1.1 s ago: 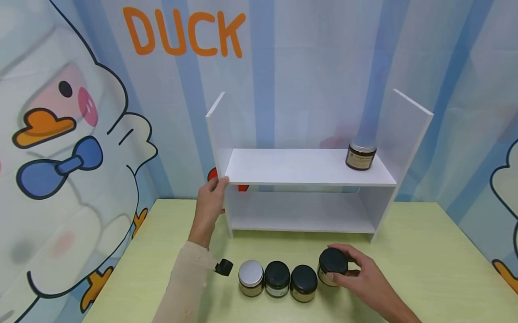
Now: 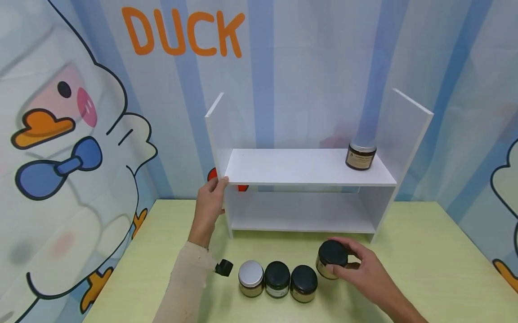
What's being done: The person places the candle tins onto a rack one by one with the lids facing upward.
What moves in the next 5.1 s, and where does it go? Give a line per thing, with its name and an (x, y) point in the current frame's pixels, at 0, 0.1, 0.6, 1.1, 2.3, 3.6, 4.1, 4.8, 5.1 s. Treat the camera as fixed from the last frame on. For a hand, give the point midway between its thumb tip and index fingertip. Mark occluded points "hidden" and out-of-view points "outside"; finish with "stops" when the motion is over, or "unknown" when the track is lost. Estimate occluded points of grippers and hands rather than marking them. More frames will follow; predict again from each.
amber candle jar with black lid: (332, 259) (332, 258) (331, 255) (332, 251) (331, 236) (335, 215) (339, 206) (339, 193) (340, 188)
right hand: (321, 244) (321, 243) (321, 241) (322, 236) (321, 222) (328, 202) (331, 194) (331, 182) (332, 177)

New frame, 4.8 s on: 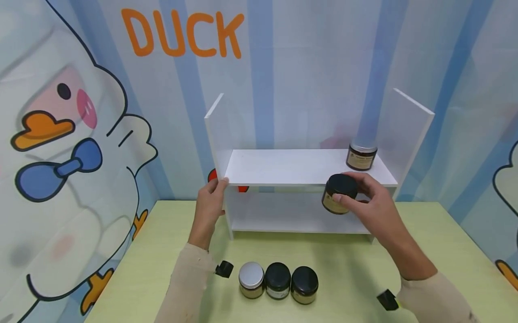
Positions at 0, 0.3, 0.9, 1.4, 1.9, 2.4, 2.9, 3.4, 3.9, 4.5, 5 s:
amber candle jar with black lid: (340, 194) (341, 188) (341, 180) (340, 177) (337, 173) (335, 170) (334, 169) (334, 168) (333, 165) (330, 162) (329, 159)
right hand: (332, 183) (332, 177) (332, 171) (331, 167) (330, 163) (325, 162) (322, 160) (319, 160) (317, 156) (316, 155) (315, 151)

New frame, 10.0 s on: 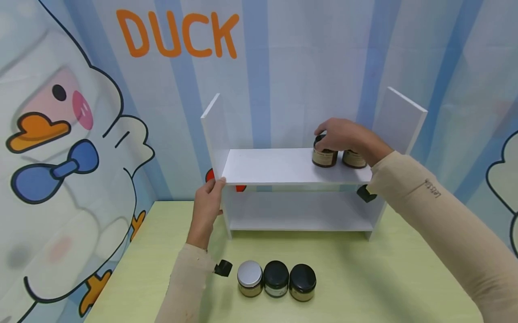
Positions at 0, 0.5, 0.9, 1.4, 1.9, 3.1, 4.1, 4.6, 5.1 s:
right hand: (310, 142) (312, 141) (314, 138) (316, 135) (316, 140) (312, 172) (312, 202) (310, 218) (306, 232)

